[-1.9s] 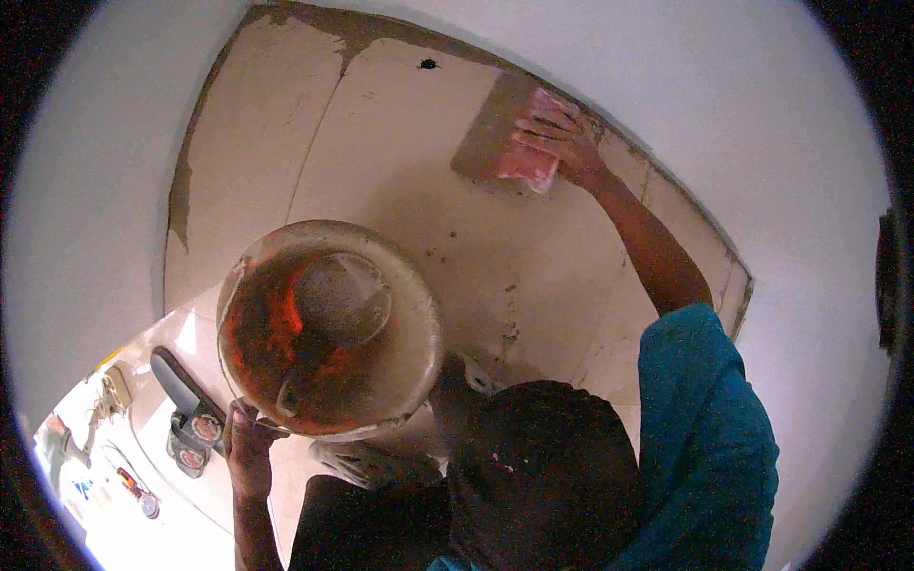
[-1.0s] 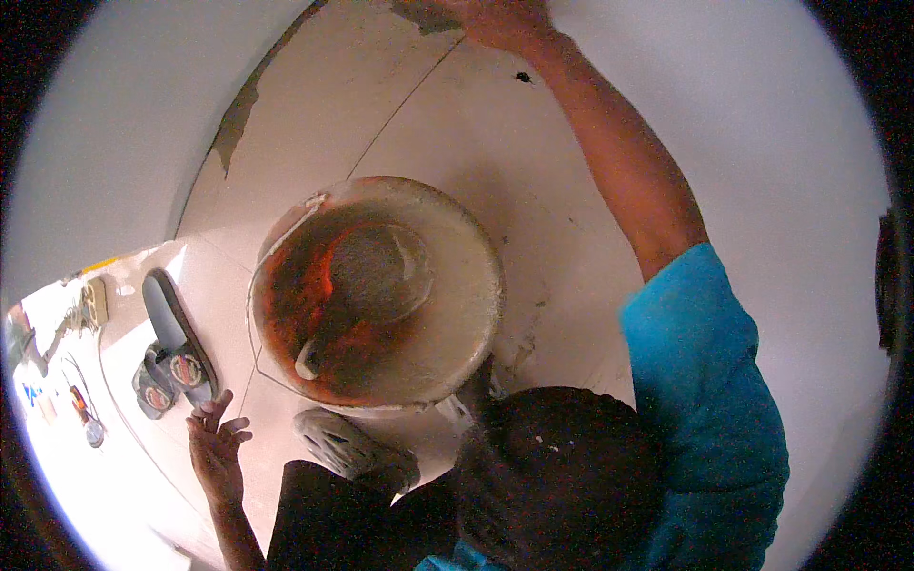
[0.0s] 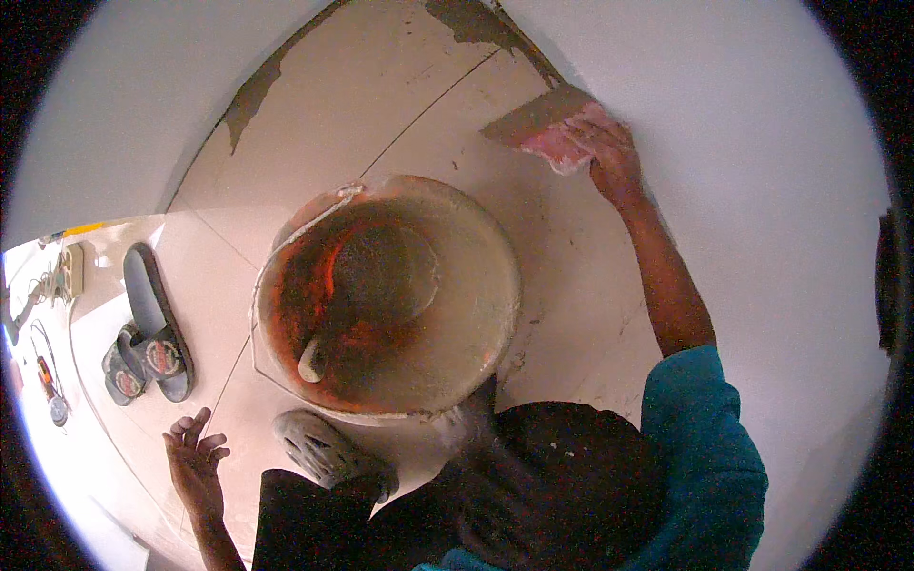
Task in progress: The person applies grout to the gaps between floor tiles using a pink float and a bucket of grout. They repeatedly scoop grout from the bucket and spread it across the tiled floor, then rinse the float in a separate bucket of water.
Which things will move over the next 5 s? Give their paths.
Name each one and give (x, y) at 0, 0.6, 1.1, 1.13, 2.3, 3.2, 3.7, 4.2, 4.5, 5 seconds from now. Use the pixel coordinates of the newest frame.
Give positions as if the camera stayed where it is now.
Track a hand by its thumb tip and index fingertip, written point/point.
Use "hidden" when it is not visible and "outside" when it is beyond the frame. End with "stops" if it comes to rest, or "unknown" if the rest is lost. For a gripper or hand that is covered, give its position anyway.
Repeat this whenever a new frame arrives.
pink grout float: (550, 127) (502, 95) (501, 90) (499, 91) outside outside (463, 42) (414, 23) (381, 42) (294, 117)
left hand: (164, 432)/(188, 419) (164, 433)/(187, 421) (161, 436)/(183, 424) (161, 437)/(183, 424) (163, 442)/(186, 430) (162, 434)/(185, 422) (169, 451)/(189, 438) (171, 461)/(193, 450) stops
right hand: (587, 141)/(557, 120) (537, 106)/(514, 88) (536, 100)/(516, 85) (535, 99)/(515, 84) outside (455, 4)/outside (493, 44)/(479, 36) (439, 15)/(418, 11) (410, 37)/(387, 35) (327, 93)/(302, 106)

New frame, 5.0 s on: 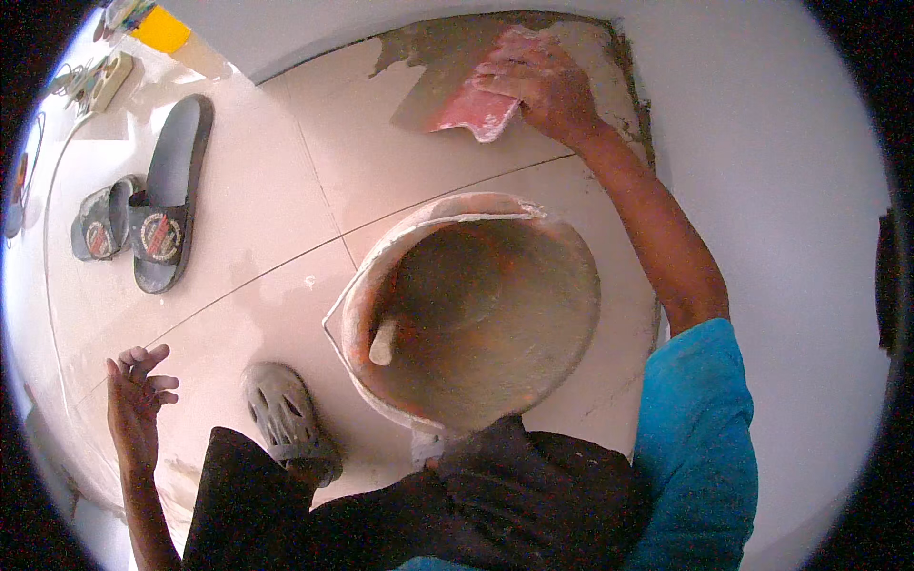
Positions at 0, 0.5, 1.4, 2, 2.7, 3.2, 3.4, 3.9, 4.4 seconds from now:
pink grout float: (464, 86) (380, 93) (350, 64) (420, 60) (632, 42) (587, 27) (546, 29) (416, 53) (304, 126)
right hand: (509, 88)/(480, 82) (425, 79)/(392, 75) (409, 50)/(377, 41) (481, 62)/(447, 47) (635, 56)/(641, 31) (589, 48)/(591, 27) (566, 57)/(566, 40) (442, 66)/(441, 39) (308, 113)/(317, 97)

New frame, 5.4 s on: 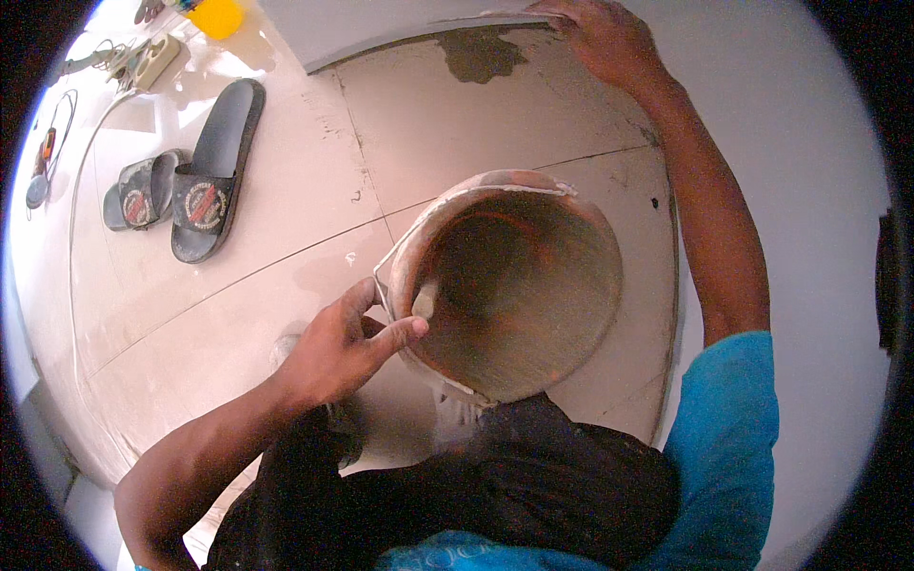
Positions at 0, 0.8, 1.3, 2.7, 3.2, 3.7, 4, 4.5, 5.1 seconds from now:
pink grout float: (511, 17) (532, 78) (516, 98) hidden (562, 175) (560, 204) (534, 285) (607, 196) (353, 146)
orange grout bucket: (503, 285) (335, 281) (300, 274) (298, 276) (286, 274) (287, 269) (286, 270) (283, 272) (289, 283)
left hand: (418, 323)/(402, 303) (218, 347)/(228, 313) (193, 332)/(206, 303) (194, 331)/(207, 302) (191, 323)/(202, 299) (175, 321)/(196, 298) (178, 314)/(198, 291) (177, 303)/(197, 284) (203, 335)/(215, 308)
right hand: (563, 24)/(549, 11) (569, 65)/(551, 58) (576, 104)/(577, 100) (542, 74)/(536, 57) (603, 195)/(578, 176) (585, 237)/(566, 213) (546, 317)/(541, 286) (595, 224)/(599, 195) (370, 135)/(377, 132)

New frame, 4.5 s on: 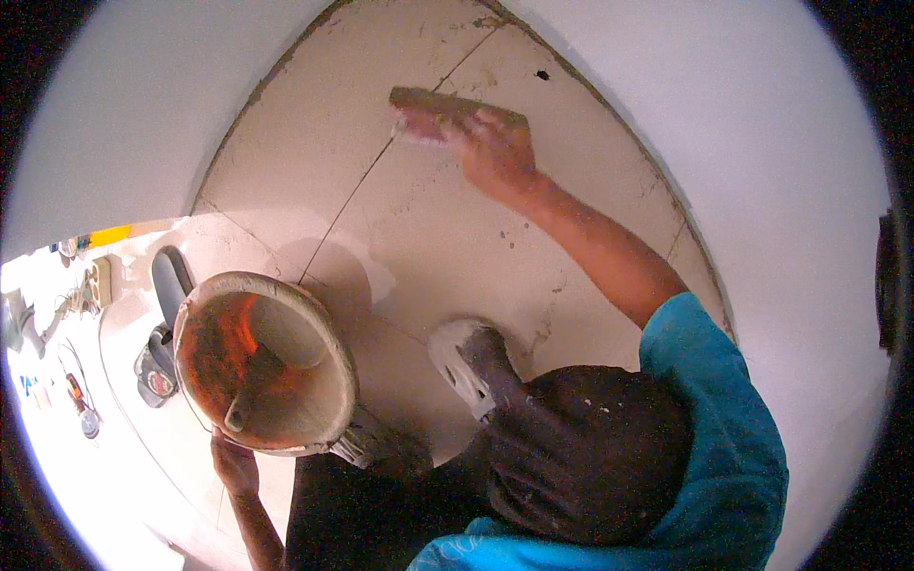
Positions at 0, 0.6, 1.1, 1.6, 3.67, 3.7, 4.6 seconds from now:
pink grout float: (450, 116) (240, 248) (314, 106) (283, 135) hidden hidden hidden
orange grout bucket: (266, 363) (264, 369) (268, 368) (263, 376) (270, 385) stops
left hand: (217, 430)/(225, 408) (238, 440)/(240, 417) (238, 441)/(238, 420) (226, 439)/(237, 419) (235, 452)/(243, 433) stops
right hand: (461, 147)/(442, 121) (243, 233)/(250, 224) (310, 94)/(317, 95) (269, 121)/(281, 99) outside outside (402, 6)/(380, 4)

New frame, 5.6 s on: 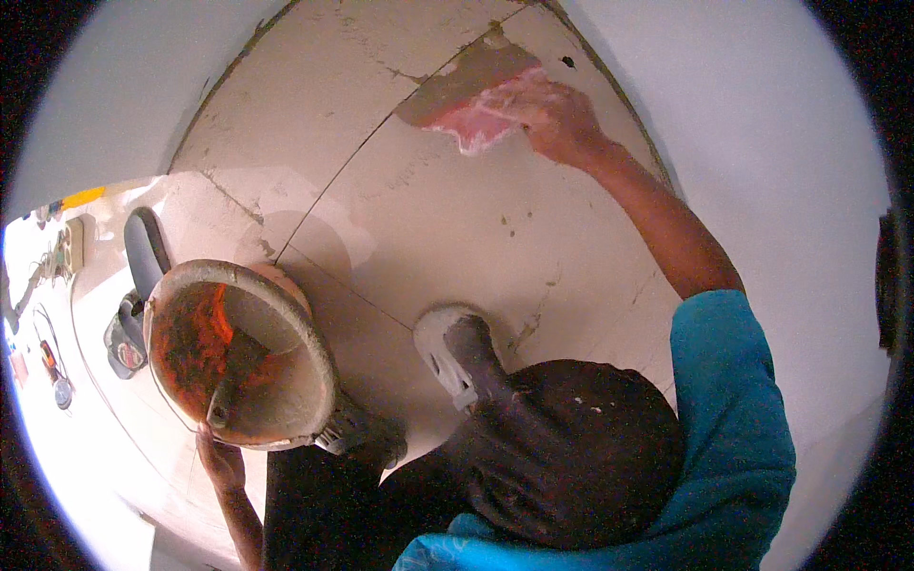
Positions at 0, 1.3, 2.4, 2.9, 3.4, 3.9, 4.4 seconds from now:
pink grout float: (471, 97) (459, 99) (478, 126) (479, 101) (517, 20) hidden (140, 538)
orange grout bucket: (241, 354) (243, 348) (235, 355) (252, 338) (249, 338) (196, 432) (268, 539)
left hand: (202, 426)/(212, 403) (204, 425)/(212, 402) (199, 423)/(203, 399) (265, 481)/(249, 478) (265, 421)/(284, 396) (234, 488)/(233, 469) (301, 541)/(306, 538)
right hand: (519, 103)/(483, 95) (506, 105)/(469, 100) (532, 142)/(495, 133) (508, 136)/(494, 113) (541, 112)/(546, 54) unknown

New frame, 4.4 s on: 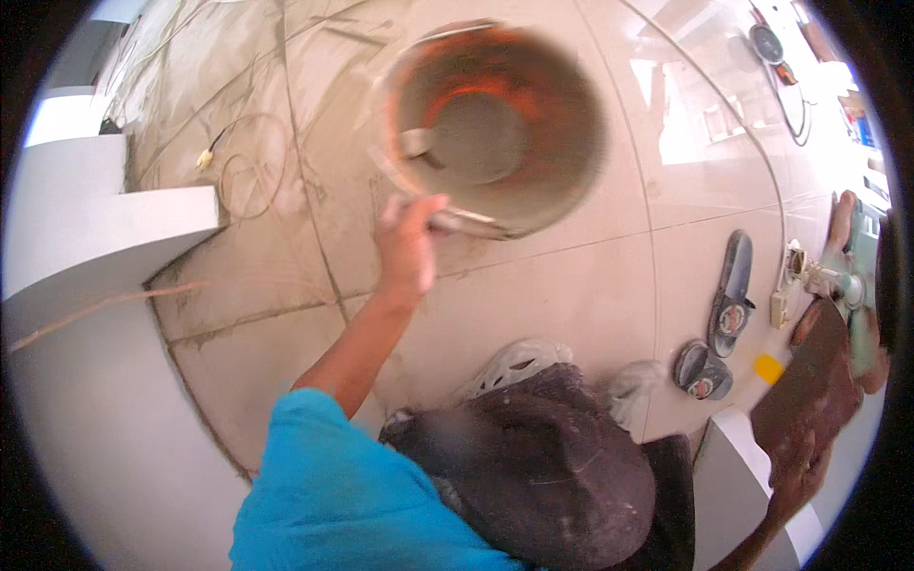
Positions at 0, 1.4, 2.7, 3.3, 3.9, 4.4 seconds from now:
pink grout float: (807, 388) hidden (380, 122) (376, 127) (362, 170) (362, 170)
orange grout bucket: (493, 131) (427, 141) (399, 131) stops
left hand: (438, 200)/(429, 201) (366, 183)/(329, 155) (307, 125)/(300, 121) (314, 115)/(284, 108) (337, 4)/outside unknown
right hand: (811, 438)/(817, 422) (360, 91)/(384, 67) (629, 66)/(622, 60) (635, 67)/(627, 61) (659, 78)/(651, 65) (621, 62)/(620, 54)

